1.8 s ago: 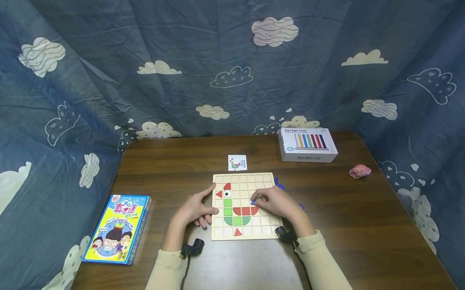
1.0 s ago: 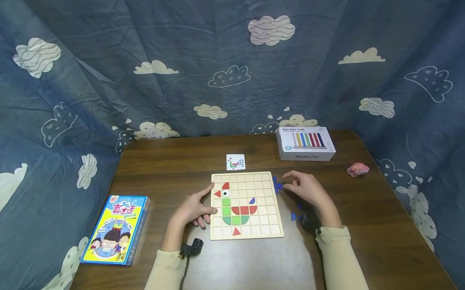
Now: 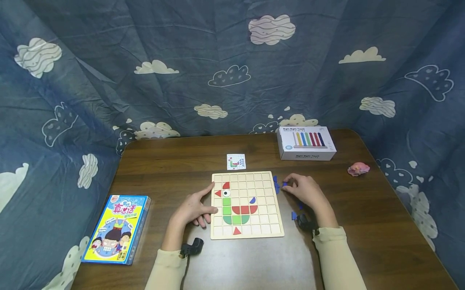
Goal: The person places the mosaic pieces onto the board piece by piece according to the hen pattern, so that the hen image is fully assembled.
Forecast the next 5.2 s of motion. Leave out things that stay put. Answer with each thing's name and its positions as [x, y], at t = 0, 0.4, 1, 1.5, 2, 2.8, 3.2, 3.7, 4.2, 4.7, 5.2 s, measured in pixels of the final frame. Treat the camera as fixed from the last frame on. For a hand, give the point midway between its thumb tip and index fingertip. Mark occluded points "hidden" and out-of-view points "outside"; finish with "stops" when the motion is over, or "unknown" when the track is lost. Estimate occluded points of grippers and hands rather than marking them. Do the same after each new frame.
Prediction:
blue semicircle mosaic piece: [284, 184] [271, 186] [260, 191] stops
blue semicircle mosaic piece: [277, 185] [277, 185] [277, 185] [277, 185] [277, 185] [277, 185] [281, 189] [280, 187] [284, 186] [278, 185] [262, 199]
right hand: [289, 184] [276, 186] [265, 191] [266, 191] [286, 182] [284, 190] [290, 189] [287, 186] [291, 185] [285, 186] [267, 199]

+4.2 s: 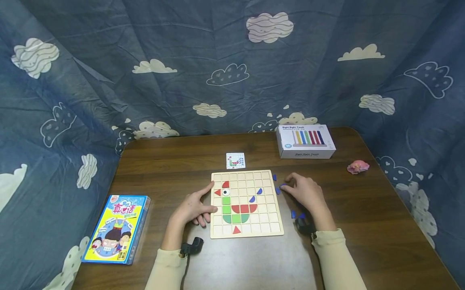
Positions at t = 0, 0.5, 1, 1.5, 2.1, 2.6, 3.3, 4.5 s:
blue semicircle mosaic piece: [283, 184] [278, 183] [262, 198] stops
blue semicircle mosaic piece: [278, 191] [278, 191] [278, 191] [278, 191] [278, 191] [279, 188] [267, 203] [263, 208]
right hand: [291, 183] [284, 185] [267, 198] [266, 197] [287, 185] [284, 188] [272, 203] [268, 207]

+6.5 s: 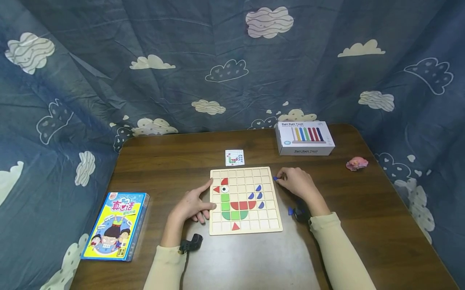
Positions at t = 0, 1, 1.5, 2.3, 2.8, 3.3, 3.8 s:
blue semicircle mosaic piece: [275, 178] [268, 186] stops
blue semicircle mosaic piece: [291, 212] [291, 212] [291, 212] [291, 212] [291, 212] [284, 213] [282, 208]
right hand: [283, 179] [275, 187] [274, 186] [309, 191] [296, 209] [293, 213] [288, 209]

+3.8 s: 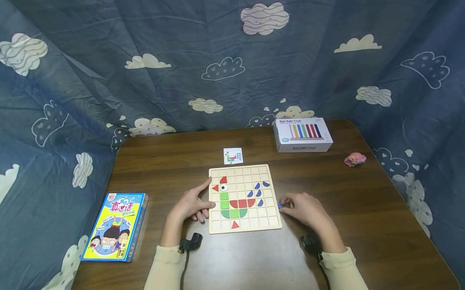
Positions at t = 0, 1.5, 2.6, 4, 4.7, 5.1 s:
blue semicircle mosaic piece: [280, 205] [267, 192] stops
blue semicircle mosaic piece: hidden hidden [291, 194] [269, 202] stops
right hand: [287, 207] [274, 192] [299, 193] [279, 203] [277, 202] [305, 200]

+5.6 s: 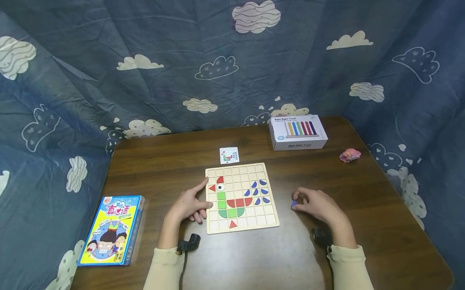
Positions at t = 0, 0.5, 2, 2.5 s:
blue semicircle mosaic piece: [294, 205] [287, 193] [269, 206] [268, 207]
right hand: [298, 204] [292, 193] [275, 207] [275, 207]

